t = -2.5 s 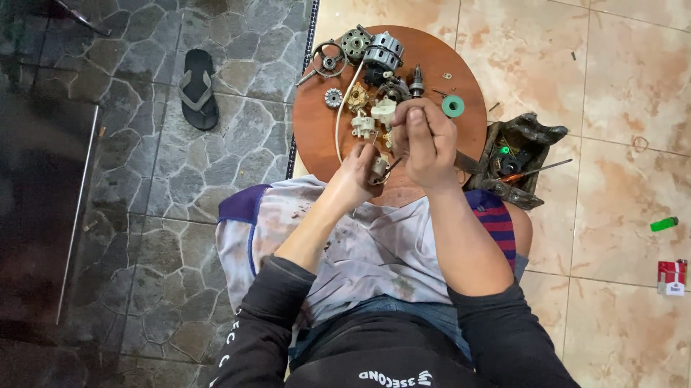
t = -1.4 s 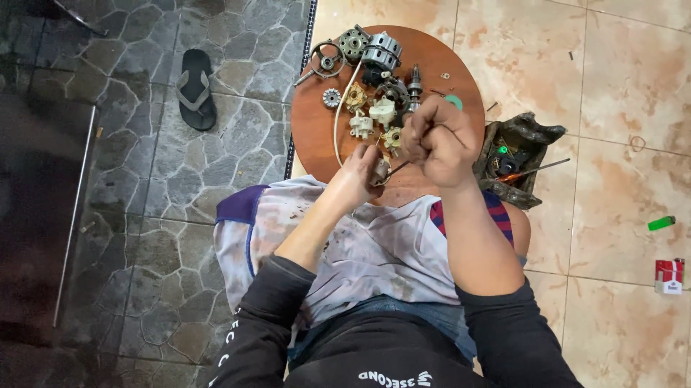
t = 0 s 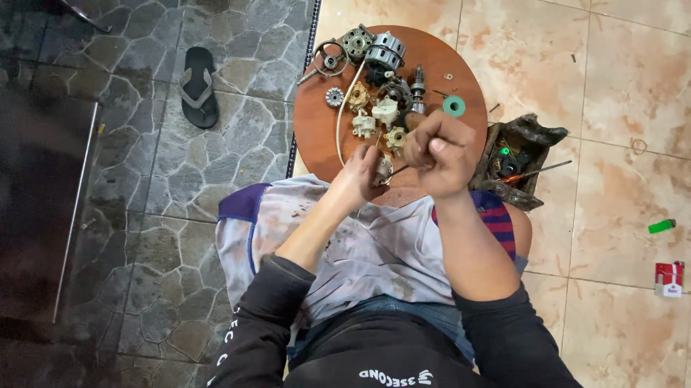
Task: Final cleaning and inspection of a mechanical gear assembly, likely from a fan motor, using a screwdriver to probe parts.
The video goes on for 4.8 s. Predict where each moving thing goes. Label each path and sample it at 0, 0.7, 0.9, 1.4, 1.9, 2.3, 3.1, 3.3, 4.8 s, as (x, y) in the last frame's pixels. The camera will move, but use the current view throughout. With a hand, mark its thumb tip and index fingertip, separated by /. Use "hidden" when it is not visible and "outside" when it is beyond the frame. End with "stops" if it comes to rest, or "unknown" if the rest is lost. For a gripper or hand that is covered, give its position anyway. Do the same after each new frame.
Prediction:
long screwdriver with dark handle: (404, 168) (411, 166) (408, 167) (411, 165) (404, 174) (409, 166) (410, 176) (415, 178) (414, 164)
left hand: (384, 191)/(379, 159) (378, 193)/(381, 163) (381, 193)/(381, 160) (383, 191)/(380, 160) (380, 190)/(379, 159) (384, 188)/(380, 158) (380, 192)/(379, 160) (384, 191)/(379, 163) (369, 189)/(367, 147)
right hand: (432, 145)/(421, 152) (417, 138)/(397, 110) (431, 146)/(428, 148) (430, 140)/(412, 121) (416, 153)/(396, 141) (429, 130)/(419, 144) (412, 153)/(409, 163) (432, 148)/(421, 161) (419, 172)/(425, 164)

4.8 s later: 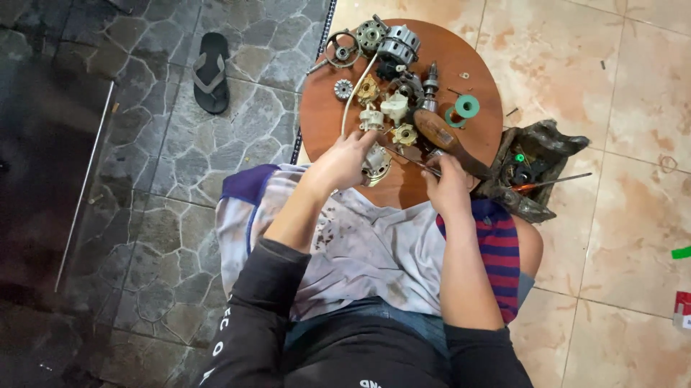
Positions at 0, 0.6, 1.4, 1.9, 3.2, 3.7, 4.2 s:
long screwdriver with dark handle: (416, 163) (404, 166) (399, 158) hidden hidden hidden hidden
left hand: (370, 185)/(372, 142) (367, 145)/(371, 125) (382, 156)/(378, 148) (396, 139)/(376, 141) (377, 125)/(366, 134) (375, 125)/(360, 135) (381, 129)/(336, 107)
right hand: (423, 172)/(431, 165) (420, 187)/(428, 178) (395, 183)/(395, 177) (398, 181)/(396, 181) (389, 163)/(388, 160) (387, 162)/(385, 160) (392, 161)/(390, 156)

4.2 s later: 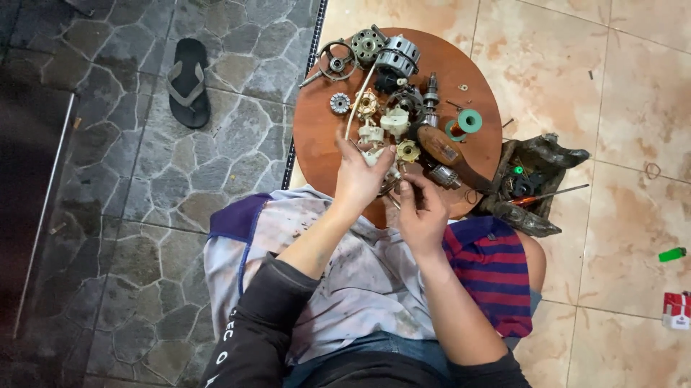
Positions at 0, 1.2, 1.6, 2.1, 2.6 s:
left hand: (392, 150)/(341, 126) (384, 151)/(390, 147) (396, 168)/(391, 158) (387, 158)/(385, 153) (393, 162)/(390, 157)
right hand: (406, 183)/(404, 178) (425, 177)/(426, 184) (398, 204)/(406, 194) (450, 263)/(446, 258) (441, 260)/(441, 254)

